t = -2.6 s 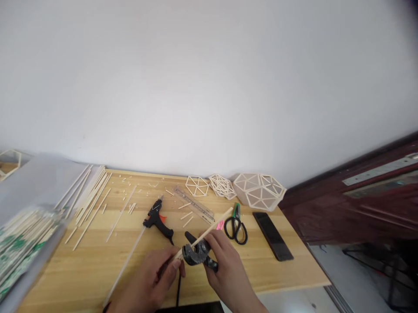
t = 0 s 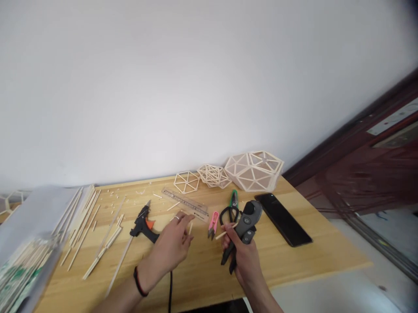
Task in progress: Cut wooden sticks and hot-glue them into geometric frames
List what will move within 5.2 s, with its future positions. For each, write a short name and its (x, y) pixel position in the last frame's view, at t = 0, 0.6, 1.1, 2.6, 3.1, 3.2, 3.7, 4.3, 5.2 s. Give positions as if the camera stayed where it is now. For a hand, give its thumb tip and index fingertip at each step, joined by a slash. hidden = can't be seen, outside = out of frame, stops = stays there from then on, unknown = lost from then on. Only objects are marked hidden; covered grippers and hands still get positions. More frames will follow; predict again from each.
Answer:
dark grey cutting pliers: (244, 228) (218, 229) (192, 226) (184, 222) (167, 248) (168, 248) (196, 242) (185, 272) (232, 238)
wooden measuring jig of joined sticks: (103, 253) (104, 247) (112, 250) (140, 251) (146, 268) (146, 268) (172, 242) (179, 266) (179, 266)
long wooden stick: (227, 231) (204, 240) (178, 238) (155, 222) (167, 238) (167, 238) (185, 235) (183, 248) (214, 246)
left hand: (191, 237)/(198, 220) (105, 243)/(102, 242) (114, 250)/(117, 247) (134, 252)/(138, 254) (141, 263)/(144, 269) (142, 263)/(144, 270) (167, 258)/(169, 245) (164, 280)/(176, 256) (183, 231)/(189, 218)
right hand: (225, 224)/(227, 230) (202, 239)/(205, 238) (174, 235)/(180, 235) (175, 226)/(172, 222) (177, 248)/(163, 242) (178, 248)/(168, 245) (193, 244)/(198, 252) (183, 278)/(172, 267) (215, 236)/(216, 241)

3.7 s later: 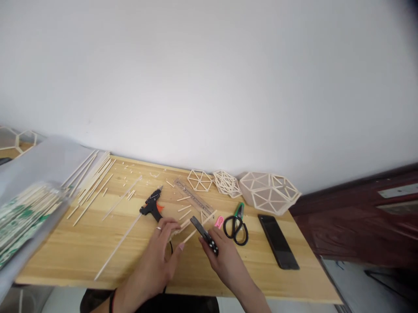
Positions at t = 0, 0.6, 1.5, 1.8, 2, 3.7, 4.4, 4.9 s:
dark grey cutting pliers: (204, 236) (191, 259) (240, 241) (230, 242) (209, 239) (185, 236) (121, 157) (137, 166)
wooden measuring jig of joined sticks: (180, 229) (183, 254) stops
long wooden stick: (199, 227) (200, 237) (225, 244) (216, 244) (201, 241) hidden hidden hidden
left hand: (181, 241)/(183, 230) (189, 261)/(198, 243) (195, 223)/(203, 212) (205, 237)/(206, 235) (199, 251)/(199, 257) (164, 243)/(167, 241) (113, 168)/(99, 178) (128, 169)/(118, 173)
right hand: (202, 236)/(204, 245) (189, 264)/(181, 251) (231, 237)/(225, 240) (221, 241)/(214, 242) (200, 242)/(194, 241) (185, 249)/(178, 228) (199, 252)/(190, 252) (190, 249)/(182, 250)

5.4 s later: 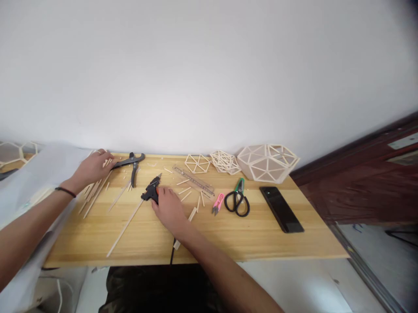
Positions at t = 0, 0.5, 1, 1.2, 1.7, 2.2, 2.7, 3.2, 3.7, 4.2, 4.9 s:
black hot glue gun: (152, 190) (197, 186) (222, 209) (224, 211) (215, 214) (211, 221) (211, 222) (219, 217) (219, 217) (221, 218) (181, 197)
wooden measuring jig of joined sticks: (185, 228) (185, 228) (179, 221) (130, 196) (98, 203) stops
short wooden stick: (185, 190) (185, 190) (185, 190) (185, 190) (185, 190) (185, 190) (185, 190) (185, 190) (185, 190) (174, 193) (158, 196)
left hand: (115, 162)/(113, 161) (158, 174)/(155, 178) (175, 224)/(173, 227) (131, 200)/(127, 204) (142, 196)/(139, 199) (185, 206)/(184, 203) (183, 199)/(181, 202) (130, 175)/(126, 186) (127, 183)/(126, 192) (186, 197)/(189, 198) (154, 196)/(155, 201)
right hand: (153, 201)/(154, 194) (187, 196)/(186, 196) (212, 214)/(209, 216) (211, 213)/(209, 215) (204, 219)/(202, 224) (202, 229)/(199, 236) (202, 229)/(199, 236) (210, 221)/(207, 226) (211, 219)/(208, 222) (210, 221)/(210, 228) (177, 206)/(176, 200)

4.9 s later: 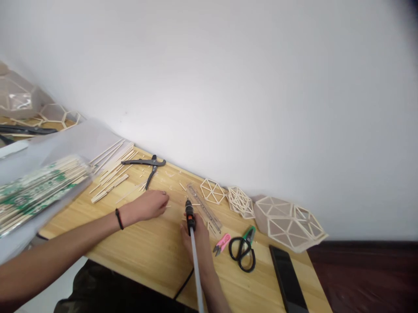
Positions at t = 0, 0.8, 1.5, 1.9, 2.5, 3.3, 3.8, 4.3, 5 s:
black hot glue gun: (191, 217) (190, 212) (185, 206) (199, 208) (201, 212) (198, 216) (200, 216) (205, 211) (202, 216)
short wooden stick: (168, 206) (172, 208) (169, 209) (173, 206) (176, 203) (172, 205) stops
short wooden stick: hidden hidden (175, 211) (182, 216) stops
left hand: (164, 204)/(163, 209) (168, 207)/(168, 210) (169, 209)/(167, 211) (170, 208)/(166, 211) (174, 204)/(167, 208) (165, 206)/(167, 208) (166, 206)/(169, 208) (169, 204)/(171, 206) (170, 206)/(170, 205)
right hand: (183, 225)/(184, 218) (183, 218)/(185, 219) (176, 208)/(178, 210) (190, 206)/(192, 213) (194, 213)/(192, 211) (193, 217)/(190, 217) (192, 217)/(190, 218) (195, 214)/(198, 220) (192, 219)/(192, 220)

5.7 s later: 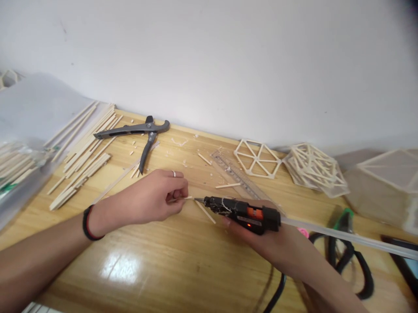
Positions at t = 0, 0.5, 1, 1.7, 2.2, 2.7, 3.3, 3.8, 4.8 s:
black hot glue gun: (242, 213) (241, 214) (241, 214) (244, 215) (246, 213) (244, 213) (243, 210) (238, 201) (223, 200)
short wooden stick: (186, 198) (187, 199) (187, 198) (190, 199) (191, 199) (192, 198) (192, 198) stops
left hand: (179, 198)/(181, 204) (180, 198)/(180, 205) (183, 198)/(180, 207) (187, 197)/(186, 206) (187, 197)/(188, 205) (188, 197)/(191, 204) (187, 198)/(190, 205) (186, 198)/(188, 206) (187, 199)/(183, 212)
right hand: (222, 216)/(220, 218) (224, 218)/(232, 228) (226, 218)/(238, 229) (229, 220)/(230, 227) (230, 218)/(236, 227) (232, 217)/(232, 226) (225, 213)/(221, 209) (215, 207)/(221, 205) (216, 209)/(219, 207)

